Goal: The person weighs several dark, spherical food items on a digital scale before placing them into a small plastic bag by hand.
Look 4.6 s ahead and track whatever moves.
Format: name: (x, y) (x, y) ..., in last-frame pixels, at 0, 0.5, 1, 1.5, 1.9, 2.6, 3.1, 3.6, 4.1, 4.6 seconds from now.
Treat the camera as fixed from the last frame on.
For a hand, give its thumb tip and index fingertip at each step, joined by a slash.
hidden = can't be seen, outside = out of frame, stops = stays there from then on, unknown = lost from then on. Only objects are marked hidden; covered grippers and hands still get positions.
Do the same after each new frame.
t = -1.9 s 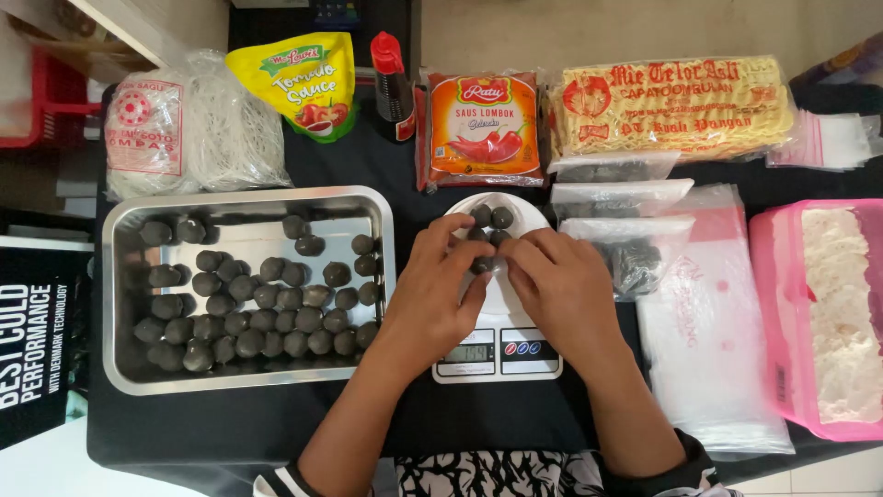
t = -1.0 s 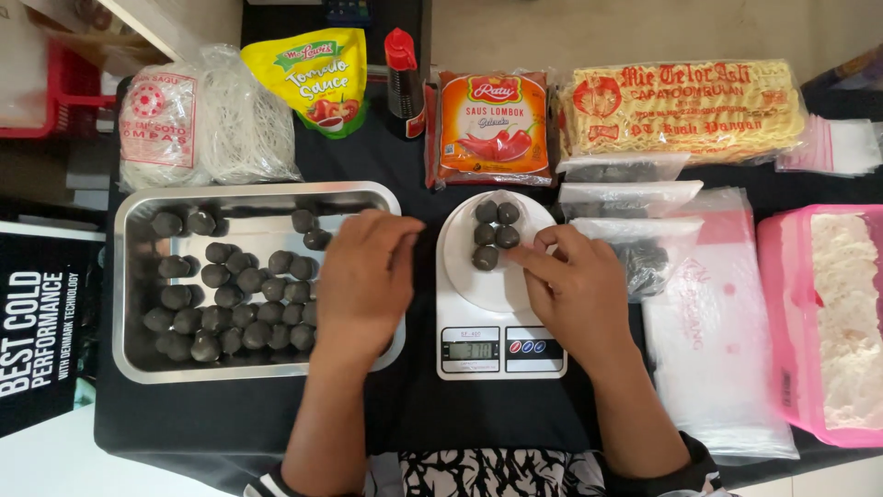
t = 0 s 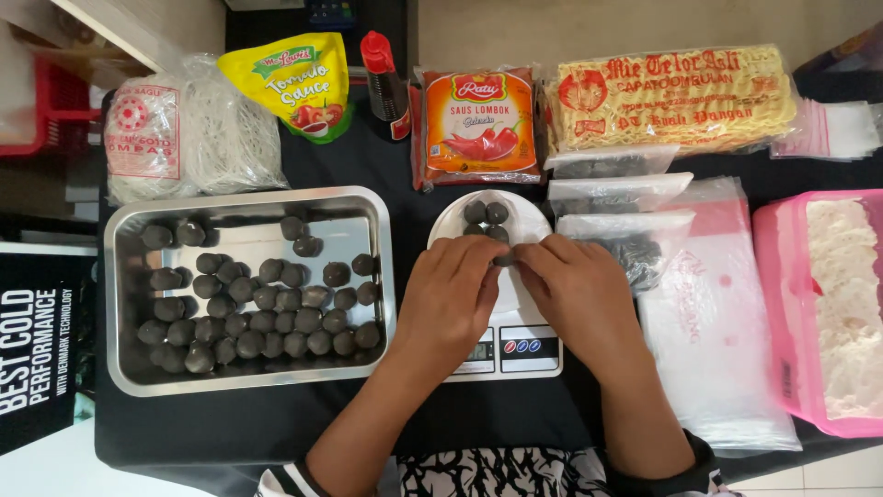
small clear plastic bag: (491, 235) (493, 233) (492, 231) (492, 230) (488, 227) (491, 226) (489, 233) (488, 236) (489, 253) (486, 280)
left hand: (500, 266)/(509, 246) (506, 270)/(508, 263) (498, 267)/(512, 260) (493, 273)/(488, 252) (475, 257)/(482, 269) (473, 260)/(490, 258) (480, 263)/(483, 240) (473, 270)/(481, 250) (466, 246)/(454, 221) (472, 256)/(470, 235)
right hand: (525, 265)/(517, 255) (528, 272)/(521, 273) (528, 265)/(528, 265) (513, 279)/(507, 257) (500, 260)/(501, 260) (495, 264)/(497, 253) (501, 263)/(497, 264) (529, 261)/(504, 249) (517, 253)/(518, 223) (505, 261)/(509, 244)

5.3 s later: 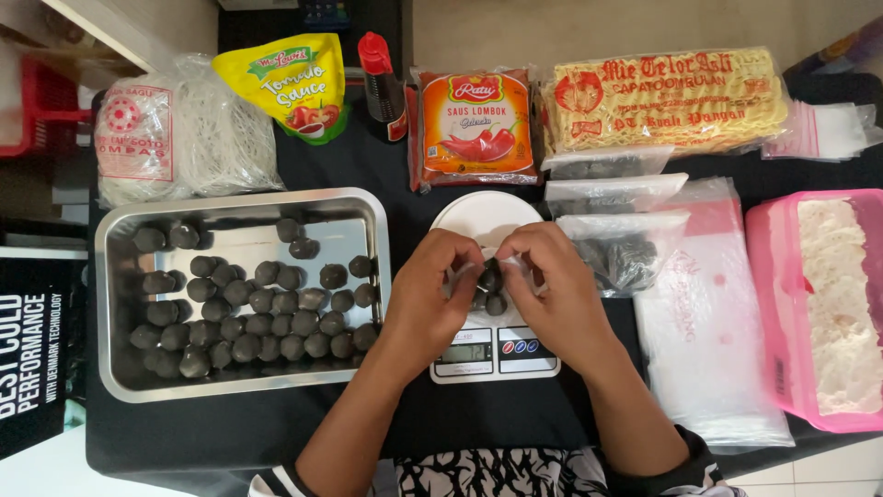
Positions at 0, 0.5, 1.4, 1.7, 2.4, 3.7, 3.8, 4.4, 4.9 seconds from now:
small clear plastic bag: (490, 283) (491, 261) (499, 239) (502, 237) (502, 237) (495, 257) (493, 258) (487, 261) (479, 258)
dark food ball: (333, 276) (333, 276) (327, 267) (325, 265) (513, 298) (480, 246) (482, 247) (468, 244) (466, 246)
left hand: (477, 263)/(479, 259) (474, 254)/(469, 226) (339, 273)/(340, 253) (326, 275)/(318, 251) (509, 315)/(511, 276) (481, 250)/(486, 229) (478, 252)/(488, 231) (469, 247)/(475, 223) (467, 246)/(475, 221)
right hand: (503, 261)/(502, 254) (510, 247)/(530, 227) (539, 237)/(539, 210) (566, 245)/(545, 234) (535, 300)/(506, 285) (503, 283)/(497, 271) (512, 264)/(511, 243) (502, 276)/(496, 258) (480, 290)/(486, 290)

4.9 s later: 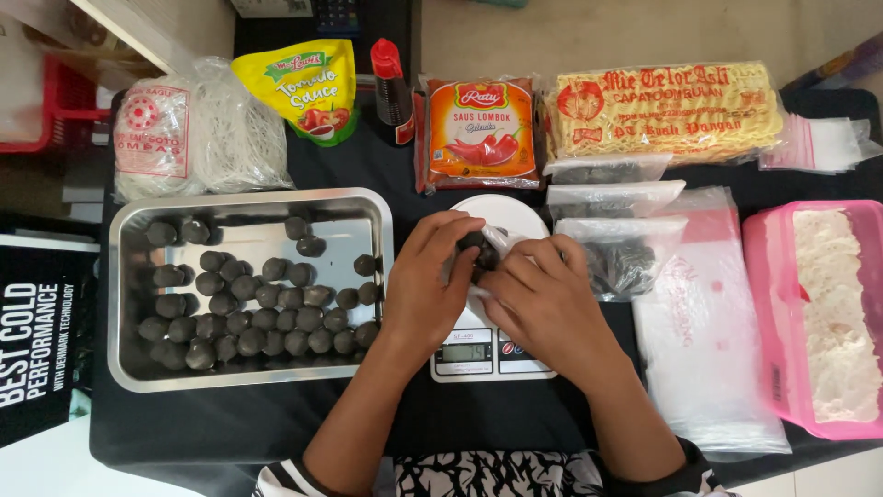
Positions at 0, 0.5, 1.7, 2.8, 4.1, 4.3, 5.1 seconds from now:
small clear plastic bag: (484, 257) (483, 255) (479, 254) (474, 256) (481, 234) (481, 234) (497, 255)
steel tray of dark balls: (251, 290) (251, 290) (251, 287) (271, 286) stops
dark food ball: hidden hidden hidden (361, 240) (515, 272) (518, 262) (486, 238)
left hand: (473, 245)/(481, 221) (476, 251)/(473, 214) (243, 267)/(167, 260) (369, 255)/(360, 222) (508, 295)/(515, 251) (508, 281)/(513, 243) (485, 256)/(493, 220)
right hand: (484, 288)/(490, 289) (479, 294)/(488, 274) (513, 265)/(509, 258) (511, 263)/(504, 260) (521, 299)/(523, 260) (527, 285)/(531, 246) (505, 259)/(518, 232)

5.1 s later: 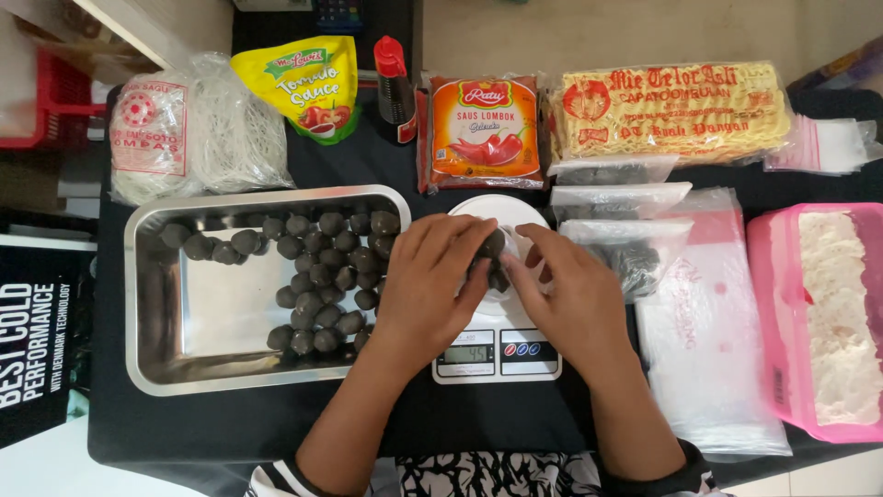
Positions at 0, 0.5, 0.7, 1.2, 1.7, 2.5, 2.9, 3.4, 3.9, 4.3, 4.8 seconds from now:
dark food ball: (491, 243) (501, 255) (499, 252) (508, 232) stops
dark food ball: hidden hidden hidden hidden hidden hidden (384, 224) (496, 264) (481, 257) (500, 257) (492, 256)
left hand: (488, 258)/(497, 222) (497, 266)/(511, 246) (491, 264)/(514, 252) (489, 250)/(493, 222) (459, 237)/(456, 209) (338, 217)/(351, 188) (392, 226)/(382, 207) (498, 284)/(496, 254) (484, 270)/(481, 237) (483, 264)/(500, 250) (328, 245)/(341, 214)
right hand: (508, 261)/(520, 233) (525, 251)/(526, 262) (522, 252)/(524, 267) (511, 258)/(531, 238) (540, 238)/(544, 217) (605, 222)/(597, 213) (589, 226)/(582, 217) (509, 278)/(512, 250) (501, 283)/(502, 266) (502, 287)/(497, 287) (527, 262)/(519, 252)

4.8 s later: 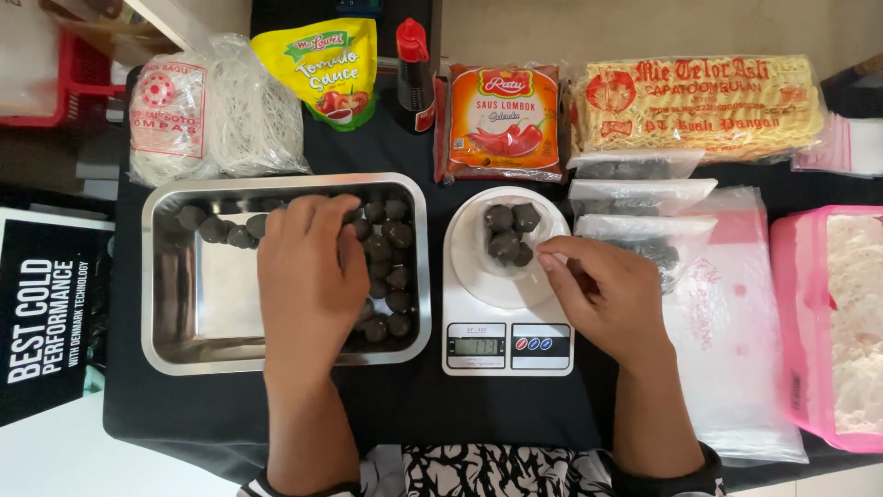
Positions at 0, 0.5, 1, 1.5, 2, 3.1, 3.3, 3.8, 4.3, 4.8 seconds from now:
dark food ball: (505, 247) (505, 247) (517, 246) (537, 246) stops
dark food ball: hidden (400, 236) (438, 236) (472, 247) (513, 250) stops
dark food ball: hidden hidden hidden hidden hidden hidden hidden hidden (380, 270) (529, 238)
left hand: (344, 232)/(358, 201) (403, 245)/(402, 223) (436, 251)/(446, 222) (474, 264)/(470, 236) (501, 255)/(515, 245) (399, 213)/(406, 193) (380, 209)/(386, 190) (373, 271)/(362, 263) (388, 281)/(379, 267) (536, 254)/(539, 225)
right hand: (544, 256)/(536, 245) (558, 246)/(551, 238) (535, 265)/(515, 253) (531, 257)/(537, 241) (566, 243)/(552, 231) (628, 219)/(618, 217) (628, 220)/(619, 216) (624, 221)/(612, 218) (621, 222)/(609, 220) (592, 225)/(588, 211)

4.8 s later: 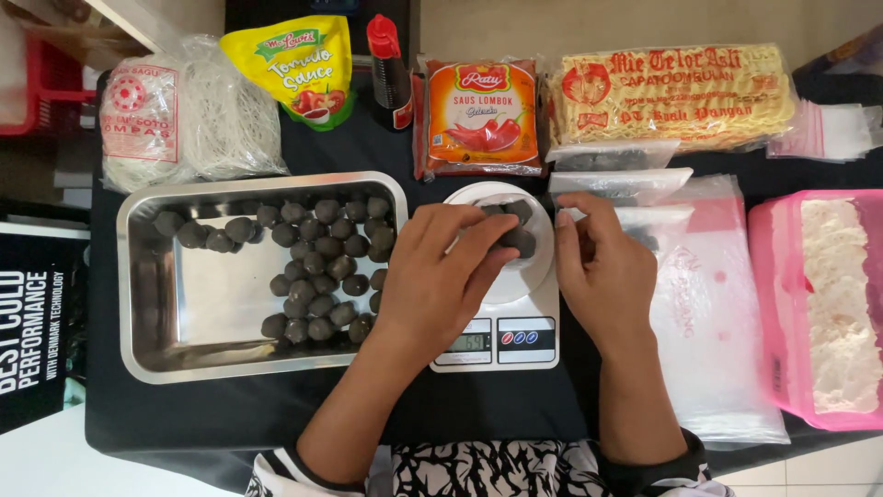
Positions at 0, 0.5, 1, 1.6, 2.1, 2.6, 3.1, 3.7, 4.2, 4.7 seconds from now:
small clear plastic bag: (512, 228) (512, 228) (512, 228) (512, 228) (504, 231) (504, 226) (495, 235) (493, 239) (491, 241) (485, 243)
dark food ball: (523, 243) (523, 243) (523, 243) (523, 243) (519, 245) (519, 239) (506, 258) hidden hidden hidden
dark food ball: (493, 242) (493, 242) (493, 242) (493, 242) (492, 243) (491, 242) (477, 252) hidden hidden hidden
left hand: (512, 248)/(514, 218) (363, 210)/(357, 200) (347, 209)/(343, 199) (444, 243)/(451, 238) (467, 242)/(466, 226) (470, 248)/(467, 236) (461, 239)/(460, 225) (479, 245)/(466, 216) (458, 240)/(446, 208) (439, 243)/(438, 233)
right hand: (569, 217)/(564, 204) (587, 212)/(576, 201) (591, 207)/(583, 196) (584, 209)/(573, 201) (547, 239)/(538, 215) (547, 237)/(543, 205) (539, 238)/(525, 243) (526, 241)/(524, 226) (527, 248)/(545, 242) (531, 242)/(531, 239)

